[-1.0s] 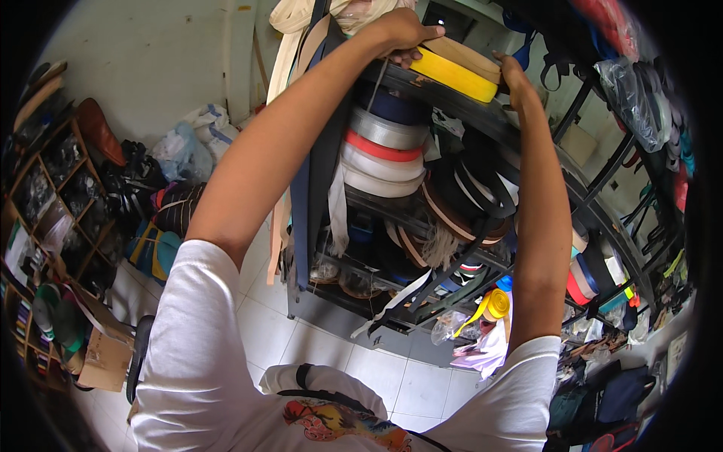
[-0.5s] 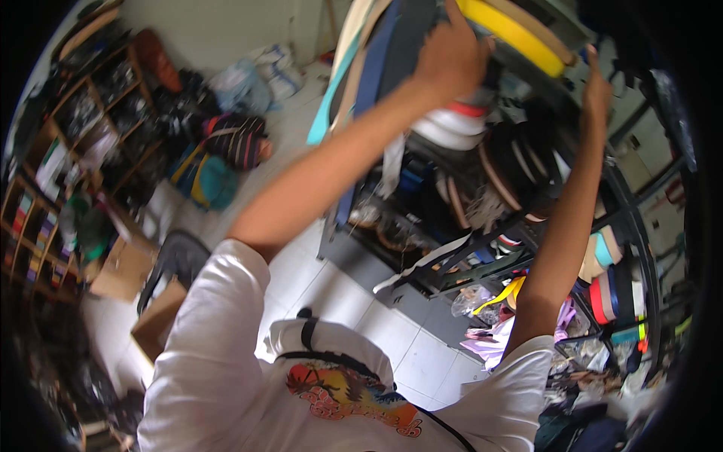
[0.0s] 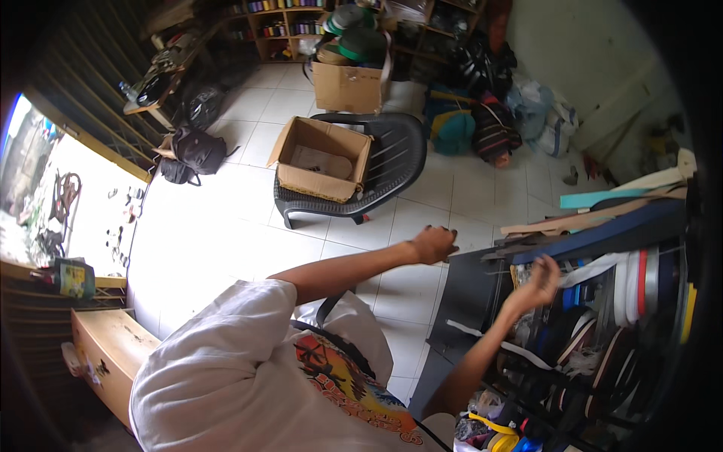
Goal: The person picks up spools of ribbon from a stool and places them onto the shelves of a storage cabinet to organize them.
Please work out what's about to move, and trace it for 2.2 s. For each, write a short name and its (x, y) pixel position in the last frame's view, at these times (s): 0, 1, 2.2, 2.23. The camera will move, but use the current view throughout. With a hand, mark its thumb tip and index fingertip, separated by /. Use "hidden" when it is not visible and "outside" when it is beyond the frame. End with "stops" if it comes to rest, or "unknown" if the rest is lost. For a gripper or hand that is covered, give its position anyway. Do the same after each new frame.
left hand: (453, 252)/(445, 243) (213, 164)/(217, 162) (299, 49)/(305, 50) (302, 48)/(308, 50)
right hand: (535, 266)/(539, 262) (249, 179)/(253, 178) (300, 72)/(306, 77) (303, 73)/(310, 79)

